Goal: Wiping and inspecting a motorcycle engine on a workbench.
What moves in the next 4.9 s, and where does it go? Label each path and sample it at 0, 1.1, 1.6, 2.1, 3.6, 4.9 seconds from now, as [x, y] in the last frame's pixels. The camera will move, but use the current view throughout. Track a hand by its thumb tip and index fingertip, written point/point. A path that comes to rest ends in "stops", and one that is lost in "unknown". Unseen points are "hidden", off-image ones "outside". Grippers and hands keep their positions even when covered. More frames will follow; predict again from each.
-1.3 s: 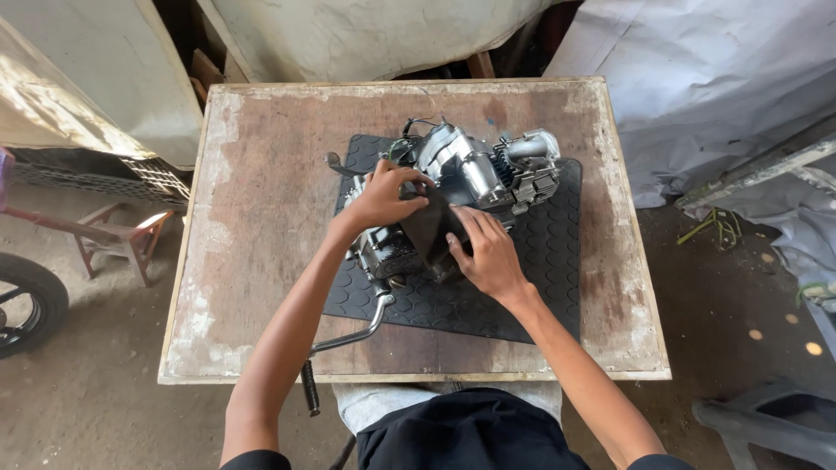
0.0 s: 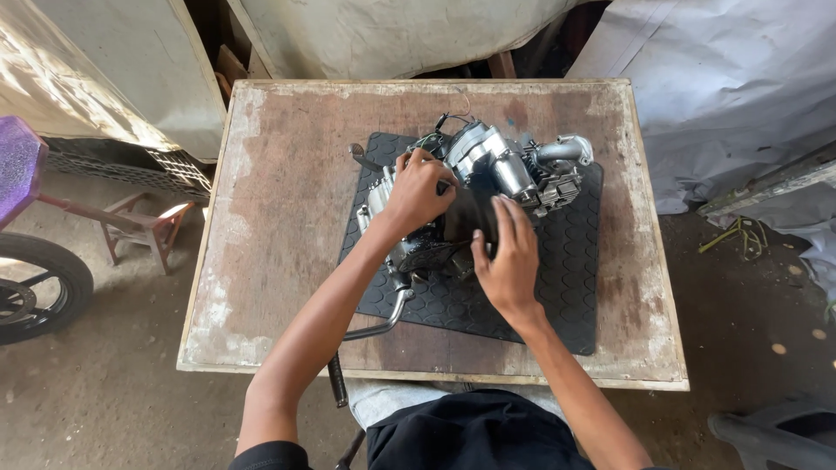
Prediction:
dark wiping cloth: [468, 217] [464, 207] [465, 205] [463, 204] [461, 204] [461, 197]
left hand: [453, 192]/[453, 189] [457, 198]/[450, 184] [454, 193]/[448, 181] [456, 191]/[447, 177] [441, 174]/[440, 161] [424, 151]/[432, 154]
right hand: [480, 230]/[492, 198] [461, 218]/[474, 193] [460, 214]/[472, 190] [463, 213]/[465, 192] [460, 217]/[471, 190] [467, 215]/[475, 186]

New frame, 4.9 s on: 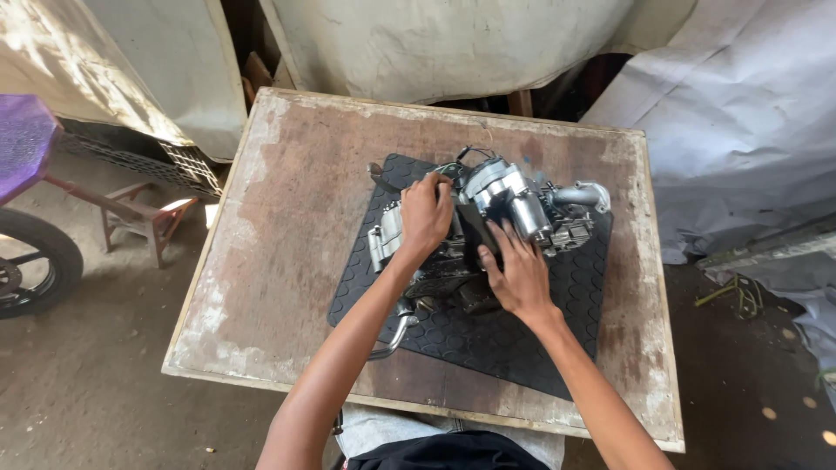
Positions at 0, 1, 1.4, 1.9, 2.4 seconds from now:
dark wiping cloth: [475, 232] [448, 221] [449, 222] [440, 213] [440, 234]
left hand: [443, 182]/[450, 186] [429, 181]/[445, 182] [429, 179]/[446, 177] [436, 173]/[440, 168] [387, 189]/[397, 192]
right hand: [480, 252]/[490, 222] [444, 236]/[455, 209] [436, 254]/[456, 218] [426, 240]/[438, 199] [422, 259]/[440, 216]

